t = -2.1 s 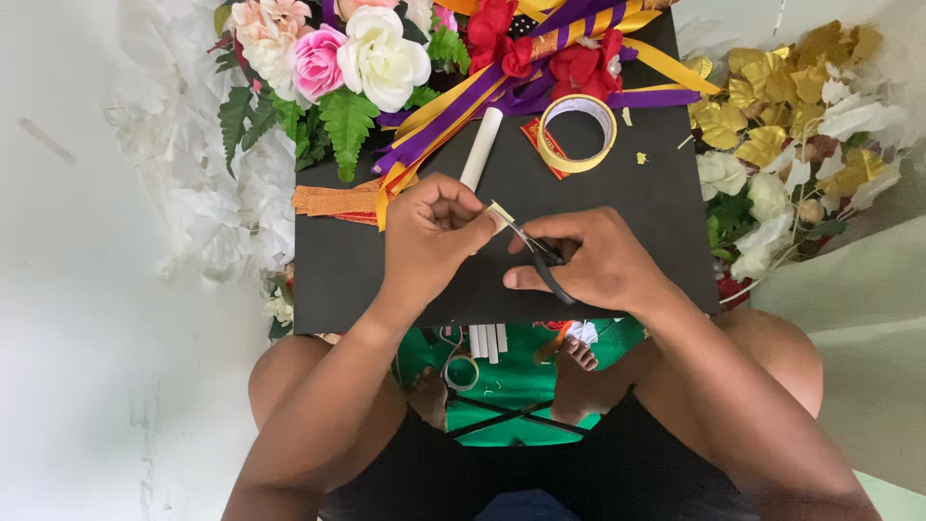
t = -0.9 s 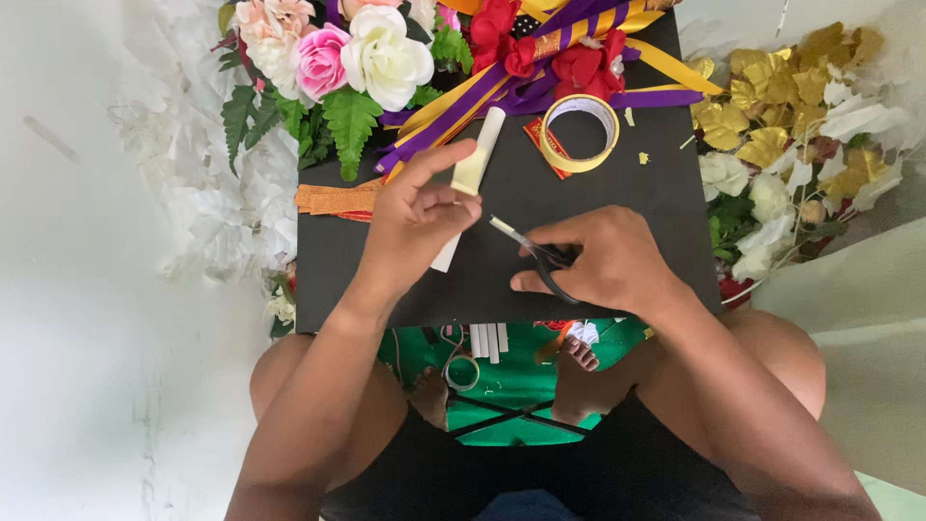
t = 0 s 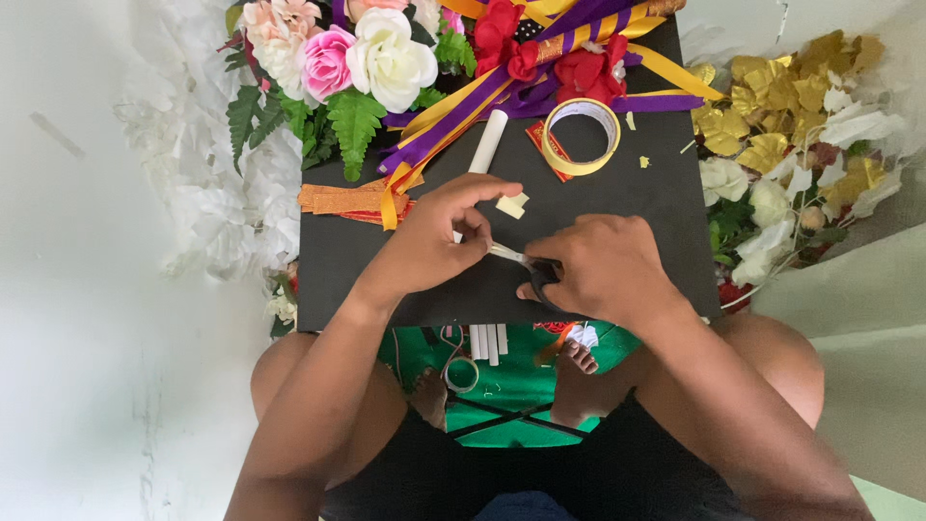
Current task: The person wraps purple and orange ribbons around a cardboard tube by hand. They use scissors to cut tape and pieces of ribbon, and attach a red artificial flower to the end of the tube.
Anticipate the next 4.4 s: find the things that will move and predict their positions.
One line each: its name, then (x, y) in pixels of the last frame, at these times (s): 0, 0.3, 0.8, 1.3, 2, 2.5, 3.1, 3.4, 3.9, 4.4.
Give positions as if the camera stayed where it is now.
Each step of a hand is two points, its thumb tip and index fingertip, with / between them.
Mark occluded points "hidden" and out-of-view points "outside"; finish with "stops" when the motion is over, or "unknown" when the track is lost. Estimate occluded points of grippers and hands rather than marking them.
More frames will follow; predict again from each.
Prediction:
black-handled scissors: (531, 265) (597, 198) (572, 197) (519, 299) (598, 186) (572, 194) (561, 213) (528, 250) stops
wide piece of pale yellow tape: (512, 204) (486, 163) (492, 172) (456, 166) (492, 221) (517, 219) (500, 209) stops
thin strip of tape: (499, 249) (509, 219) (513, 224) (519, 265) (527, 319) stops
left hand: (486, 241)/(518, 188) (497, 218)/(493, 154) (507, 223)/(496, 159) (439, 163)/(455, 161) (483, 192)/(494, 203) (515, 226)/(514, 216) (502, 206)/(481, 185) (491, 204)/(466, 180) stops
right hand: (545, 285)/(533, 264) (536, 237)/(549, 201) (519, 223)/(542, 197) (534, 314)/(517, 295) (545, 203)/(571, 171) (526, 219)/(546, 190) (515, 232)/(531, 212) (497, 275)/(513, 261) (492, 272)/(507, 259) (489, 274)/(508, 256)

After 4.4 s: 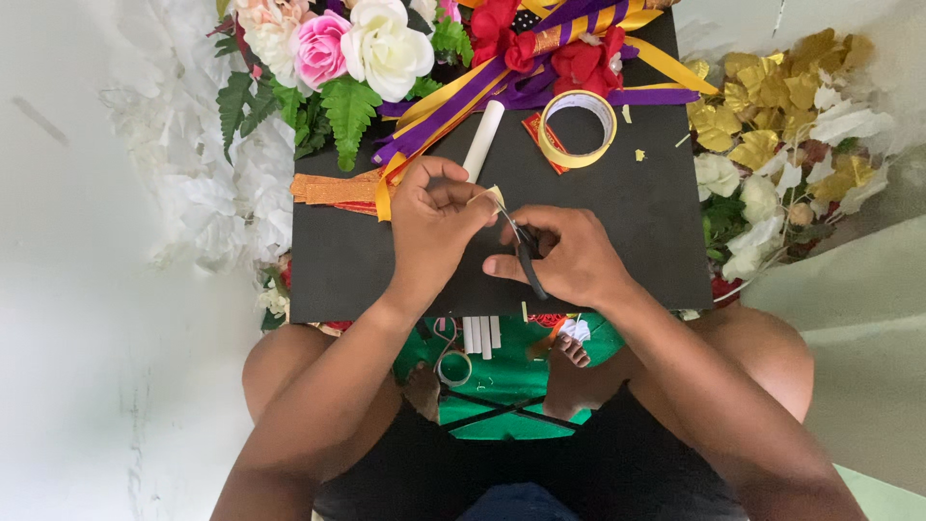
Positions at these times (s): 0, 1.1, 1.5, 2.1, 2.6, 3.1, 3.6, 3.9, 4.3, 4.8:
black-handled scissors: (522, 245) (522, 243) (522, 240) (520, 239) (520, 236) (519, 250) (519, 251) (543, 227) (575, 188) (494, 290)
wide piece of pale yellow tape: (491, 198) (490, 198) (492, 202) (488, 201) (468, 185) (487, 176) (496, 202) (479, 176) (491, 184) (484, 195)
thin strip of tape: hidden hidden hidden hidden (496, 195) (492, 222) (493, 231) (495, 208) (512, 212) hidden
left hand: (494, 198)/(467, 175) (491, 197)/(466, 178) (495, 199)/(470, 180) (493, 200)/(467, 181) (469, 181)/(452, 168) (480, 221)/(481, 131) (474, 224)/(506, 154) (477, 204)/(458, 132) (499, 216)/(465, 146) (440, 171)/(429, 142)
right hand: (486, 265)/(504, 247) (486, 264)/(504, 250) (487, 257)/(504, 246) (490, 256)/(505, 246) (497, 255)/(508, 241) (496, 272)/(511, 251) (512, 271)/(522, 239) (520, 244)/(534, 216) (521, 210)/(543, 189) (509, 306)/(496, 292)

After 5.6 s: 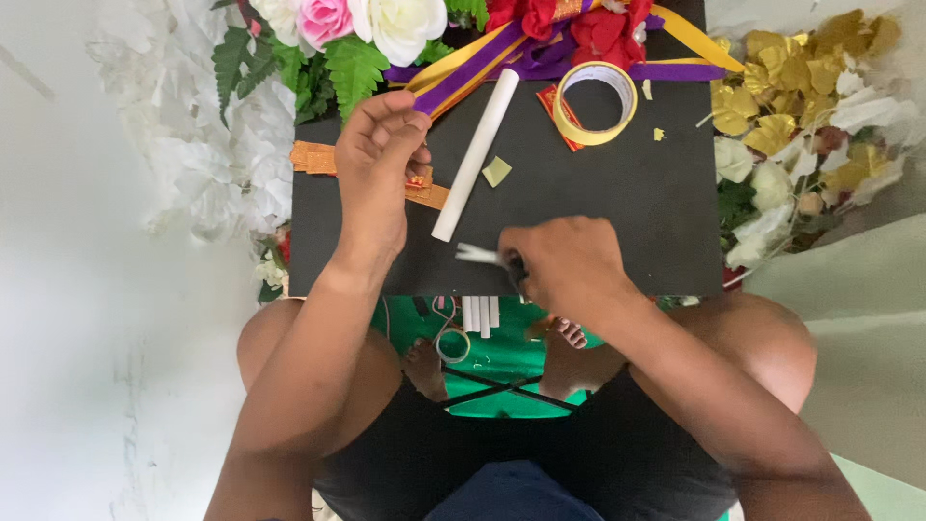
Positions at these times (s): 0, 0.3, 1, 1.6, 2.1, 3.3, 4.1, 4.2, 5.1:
black-handled scissors: (506, 260) (615, 151) (598, 157) (590, 163) (583, 168) (556, 209) (553, 209) (553, 209) (540, 230)
wide piece of pale yellow tape: (496, 171) (496, 171) (526, 183) (529, 182) (517, 179) (511, 183) (506, 186) (506, 186) (510, 143)
left hand: (420, 125)/(414, 107) (460, 158)/(469, 143) (510, 194)/(510, 199) (526, 191)/(510, 184) (505, 180)/(519, 164) (500, 180)/(511, 162) (496, 187)/(507, 166) (497, 186)/(507, 167) (493, 199)/(510, 129)
right hand: (535, 282)/(512, 265) (569, 182)/(590, 151) (545, 177)/(569, 144) (535, 178)/(557, 157) (529, 186)/(542, 166) (525, 238)/(534, 208) (530, 237)/(539, 210) (532, 236)/(539, 210) (527, 248)/(527, 221)

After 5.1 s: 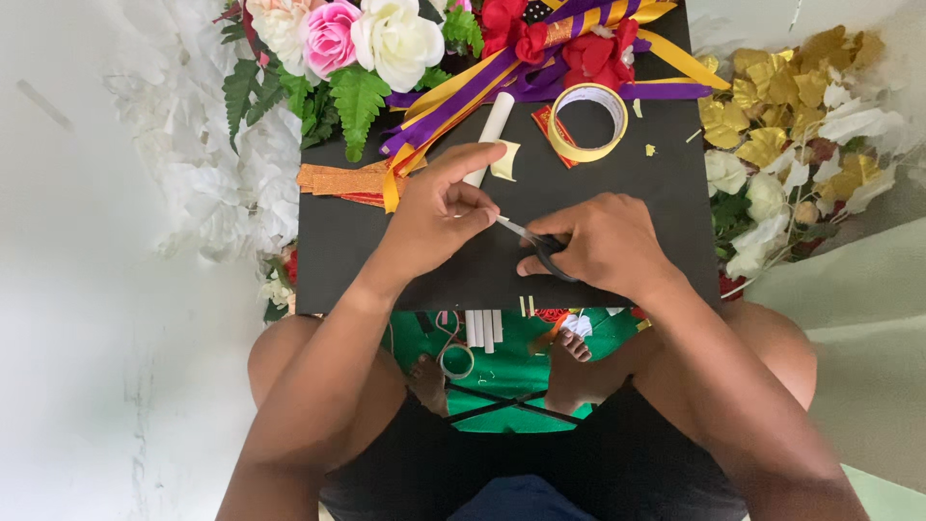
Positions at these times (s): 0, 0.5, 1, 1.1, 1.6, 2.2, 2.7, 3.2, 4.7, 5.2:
black-handled scissors: (537, 243) (532, 253) (545, 240) (545, 239) (547, 241) (555, 236) (598, 199) (585, 181) (546, 276) (519, 283)
wide piece of pale yellow tape: (505, 161) (511, 174) (514, 164) (513, 164) (518, 167) (522, 157) (487, 139) (498, 145) (484, 154) (470, 145)
thin strip of tape: (503, 220) (496, 237) (509, 228) (509, 225) (510, 225) (519, 219) (510, 199) (525, 205) hidden hidden
left hand: (490, 215)/(504, 148) (485, 220)/(509, 162) (496, 225)/(513, 154) (496, 228)/(512, 155) (497, 221)/(517, 157) (508, 229)/(520, 150) (497, 202)/(481, 130) (513, 208)/(488, 136) (472, 153)/(478, 139) (458, 149)/(466, 131)
right hand: (525, 260)/(523, 235) (548, 271)/(531, 248) (558, 260)/(536, 228) (550, 261)/(535, 227) (531, 275)/(534, 229) (529, 274)/(542, 226) (544, 218)/(556, 187) (532, 204)/(552, 180) (554, 294)/(534, 273) (542, 295)/(527, 281)

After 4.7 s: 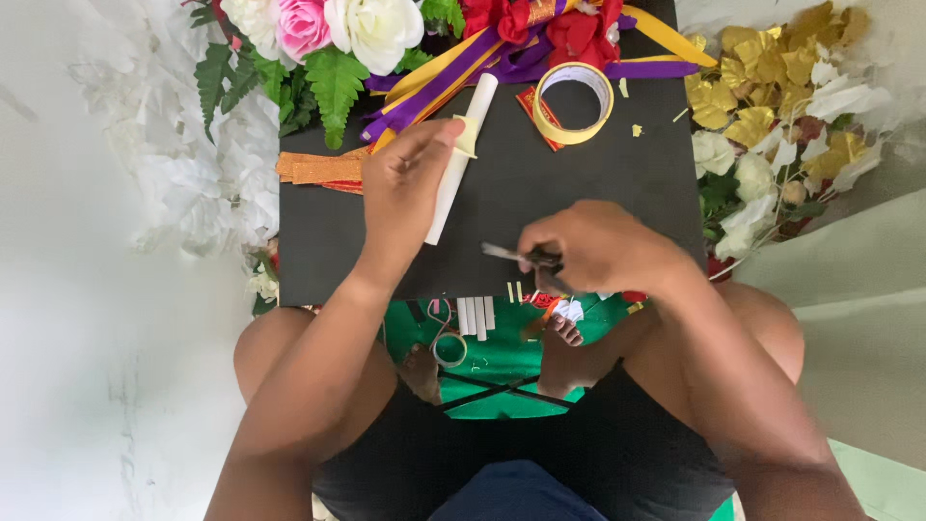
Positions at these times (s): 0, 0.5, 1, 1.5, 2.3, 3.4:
black-handled scissors: (532, 260) (506, 269) (569, 200) (568, 191) (596, 177) (508, 275)
wide piece of pale yellow tape: (464, 136) (449, 127) (474, 158) (483, 144) (495, 145) (464, 126)
thin strip of tape: hidden hidden (544, 231) (524, 221) (508, 194) hidden
left hand: (452, 135)/(459, 121) (437, 131)/(445, 112) (475, 164)/(473, 154) (489, 195)/(477, 137) (502, 204)/(490, 140) (466, 160)/(459, 116)
right hand: (540, 279)/(521, 258) (529, 280)/(514, 267) (545, 234)/(540, 194) (530, 221)/(538, 186) (532, 202)/(545, 169) (544, 271)/(514, 271)

